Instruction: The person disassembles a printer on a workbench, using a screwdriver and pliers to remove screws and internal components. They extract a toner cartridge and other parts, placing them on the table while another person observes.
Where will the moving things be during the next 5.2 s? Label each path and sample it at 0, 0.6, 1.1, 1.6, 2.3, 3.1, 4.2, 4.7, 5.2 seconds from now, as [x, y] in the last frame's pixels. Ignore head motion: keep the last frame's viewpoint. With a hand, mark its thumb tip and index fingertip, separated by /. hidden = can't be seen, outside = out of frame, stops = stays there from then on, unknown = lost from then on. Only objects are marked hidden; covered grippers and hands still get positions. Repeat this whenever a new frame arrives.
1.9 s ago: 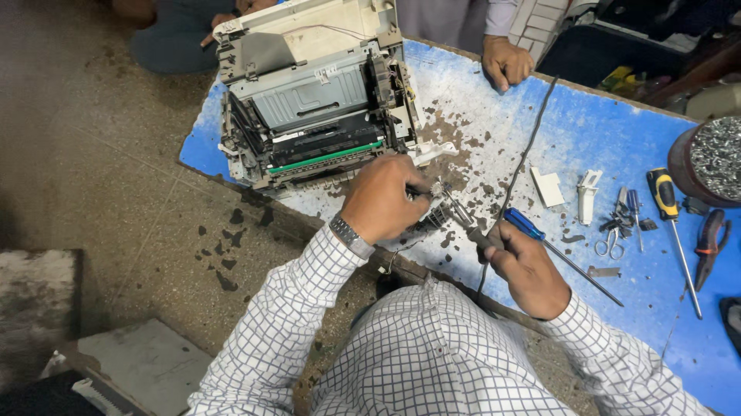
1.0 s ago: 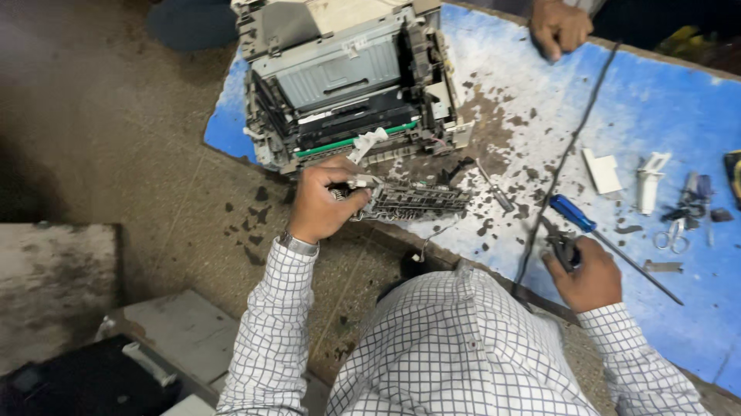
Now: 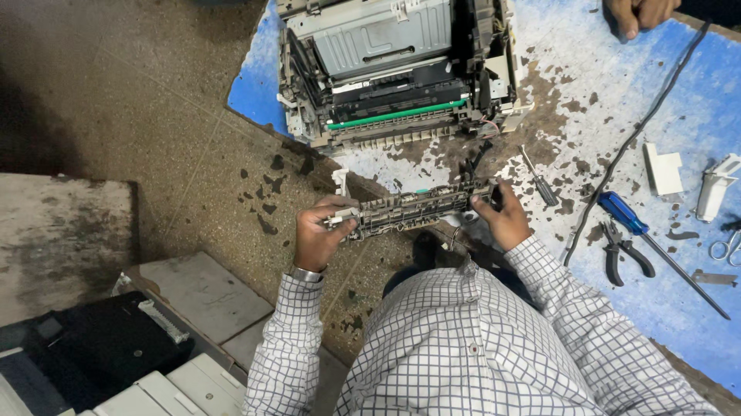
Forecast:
printer fuser assembly with black roller: [411, 210] [452, 251] [481, 265] [502, 265] [481, 233] [450, 177] [509, 162] [478, 167] [462, 174]
black fuser cover with yellow label: hidden [447, 234] [482, 248] [498, 246] [498, 219] hidden [502, 171] [478, 174] [462, 180]
long blue-handled screwdriver: [648, 240] [648, 240] [648, 240] [648, 240] [648, 240] [648, 240] outside [559, 192] [643, 258]
left hand: [356, 222]/[355, 219] [349, 282]/[333, 278] [357, 328]/[371, 300] [378, 310]/[386, 290] [393, 241]/[367, 199] [449, 226]/[459, 128] [455, 185]/[449, 149] [429, 200]/[406, 148] [413, 210]/[396, 163]
right hand: [473, 198]/[499, 176] [539, 246]/[562, 217] [586, 266]/[607, 239] [599, 268]/[618, 241] [574, 258]/[595, 233] [574, 217]/[592, 192] outside [542, 201]/[565, 201] [598, 234]/[622, 237]

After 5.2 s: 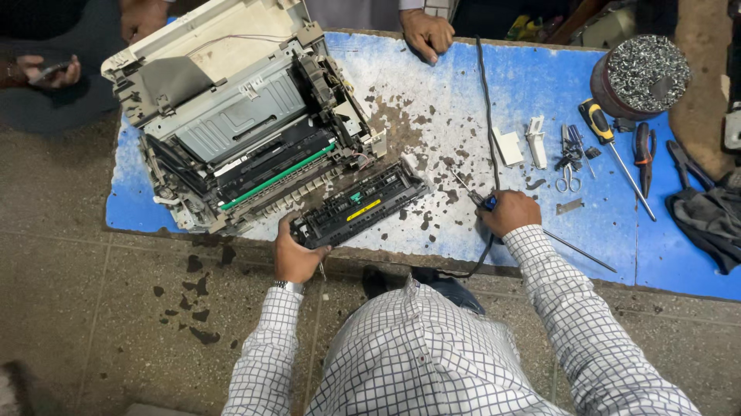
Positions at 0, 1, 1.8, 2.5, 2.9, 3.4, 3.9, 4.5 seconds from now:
printer fuser assembly with black roller: [359, 202] [359, 204] [377, 215] [362, 221] [367, 222] [364, 227] [343, 231] [356, 232]
black fuser cover with yellow label: [361, 207] [361, 211] [378, 222] [356, 229] [355, 233] [341, 238] [339, 239] [366, 230]
long blue-handled screwdriver: [515, 217] [454, 202] [449, 167] [377, 241] [343, 271] [301, 243] [288, 224] [335, 225]
left hand: [330, 248]/[299, 212] [323, 230]/[279, 202] [328, 216]/[326, 215] [339, 247]/[329, 237] [338, 247]/[331, 241] [337, 247]/[320, 237] [332, 244]/[317, 235] [321, 253]/[324, 239]
right hand: [479, 212]/[495, 208] [441, 215]/[438, 173] [428, 179]/[430, 147] [377, 236]/[369, 249] [339, 269]/[342, 276] [297, 217]/[301, 212] [289, 201]/[305, 223] [325, 246]/[321, 232]

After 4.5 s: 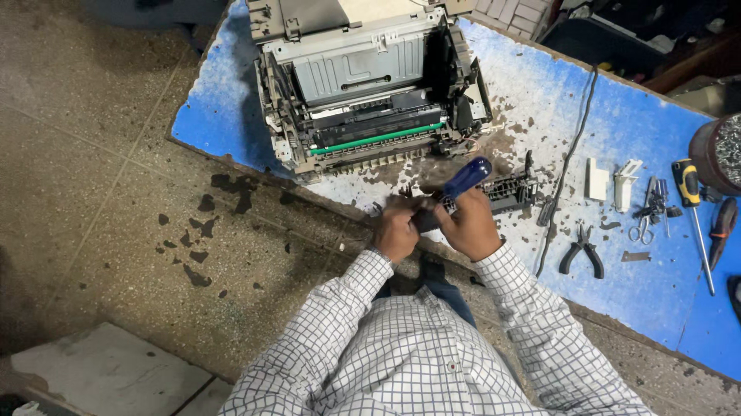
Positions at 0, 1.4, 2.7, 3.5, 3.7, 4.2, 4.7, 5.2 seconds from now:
printer fuser assembly with black roller: [480, 199] [474, 197] [501, 188] [486, 189] [482, 190] [481, 190] [474, 192] [475, 198]
black fuser cover with yellow label: [492, 200] [476, 201] [501, 194] [486, 197] [484, 198] [482, 198] stops
long blue-handled screwdriver: [454, 188] [510, 204] [649, 152] [611, 162] [604, 163] [599, 176] [601, 176] [665, 228]
left hand: [413, 216]/[424, 202] [414, 225]/[421, 223] [455, 224]/[443, 187] [440, 219]/[436, 186] [442, 219]/[437, 187] [449, 218]/[442, 184] [447, 218]/[439, 184] [535, 209]/[543, 222]
right hand: [434, 206]/[436, 192] [476, 220]/[474, 214] [716, 137]/[710, 131] [599, 160]/[601, 154] [602, 169]/[603, 144] [596, 176]/[594, 163] [584, 174]/[588, 164] [627, 221]/[635, 213]

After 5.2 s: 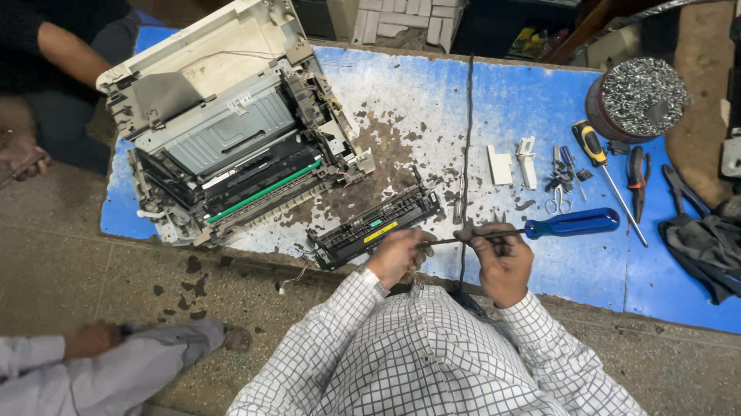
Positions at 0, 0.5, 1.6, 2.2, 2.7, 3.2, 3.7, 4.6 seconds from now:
printer fuser assembly with black roller: [374, 225] [374, 225] [392, 224] [389, 222] [376, 225] [381, 231] [372, 234] [335, 279]
black fuser cover with yellow label: [377, 229] [377, 229] [392, 227] [459, 255] [637, 198] [620, 199] stops
long blue-handled screwdriver: [527, 230] [568, 243] stops
left hand: [418, 231]/[430, 241] [484, 221]/[481, 212] [373, 246]/[367, 224] [420, 279]/[414, 271] [350, 265]/[306, 234] [345, 267]/[316, 244] [330, 279]/[284, 249] [256, 339]/[228, 296]
right hand: [481, 236]/[486, 226] [573, 263]/[578, 256] [443, 222]/[435, 191] [520, 243]/[511, 226] [651, 241]/[662, 234] [499, 219]/[496, 203] [442, 206]/[445, 184] [459, 238]/[453, 221]

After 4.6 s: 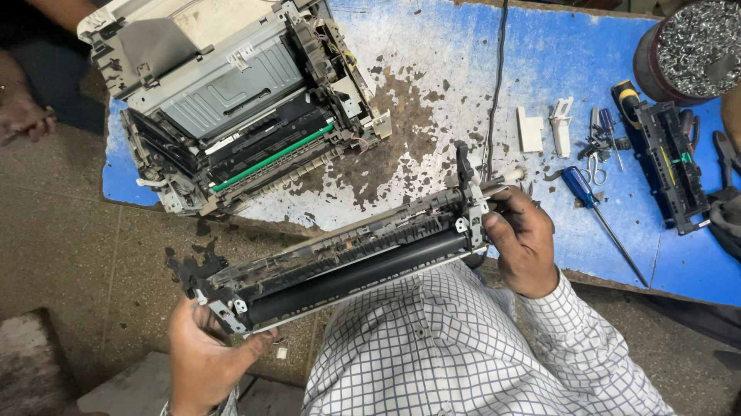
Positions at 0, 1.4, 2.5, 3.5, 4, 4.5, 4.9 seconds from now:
printer fuser assembly with black roller: [353, 263] [359, 283] [370, 271] [406, 254] [404, 250] [390, 249] [368, 245]
left hand: [271, 328]/[237, 284] [269, 349]/[207, 294] [274, 342]/[237, 288] [292, 314]/[257, 256] [289, 312]/[257, 253] [301, 323]/[275, 262] [292, 291]/[273, 259]
right hand: [489, 216]/[481, 196] [511, 227]/[502, 211] [500, 234]/[493, 204] [538, 230]/[529, 212] [534, 239]/[529, 211] [528, 204]/[517, 199] [508, 230]/[501, 194]

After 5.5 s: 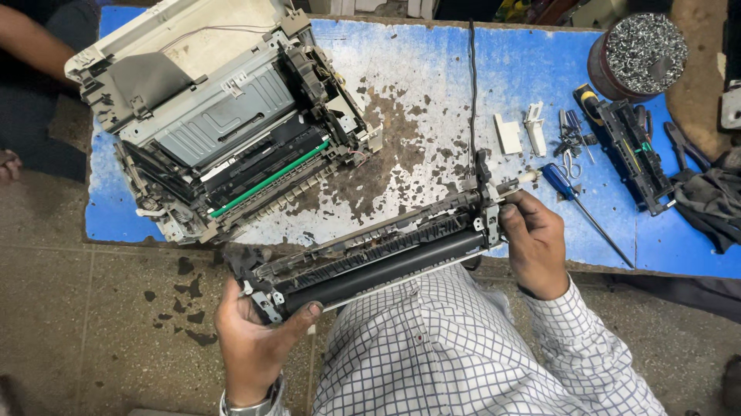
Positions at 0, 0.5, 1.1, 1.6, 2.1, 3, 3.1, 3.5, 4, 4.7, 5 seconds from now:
printer fuser assembly with black roller: [373, 257] [377, 252] [380, 251] [388, 211] [384, 198] [401, 185] [395, 192] [386, 198] [387, 209] [395, 206] [395, 207]
black-handled needle-nose pliers: hidden hidden hidden [529, 208] [529, 208] [530, 196] [519, 195] [510, 198] [476, 173] [470, 179] [469, 178]
left hand: [314, 307]/[275, 258] [315, 303]/[273, 262] [324, 298]/[284, 263] [342, 243]/[311, 219] [346, 226]/[307, 195] [391, 229]/[372, 183] [423, 214]/[399, 166] [459, 176]/[421, 150] [454, 227]/[431, 194] [453, 228]/[436, 191] [452, 229]/[437, 192]
right hand: [504, 208]/[491, 200] [512, 224]/[506, 195] [510, 224]/[505, 194] [471, 183]/[465, 180] [455, 187]/[480, 153] [492, 213]/[491, 200] [509, 210]/[511, 199] [502, 199]/[505, 189] [472, 184]/[479, 164] [474, 179]/[473, 177] [467, 180]/[474, 179]

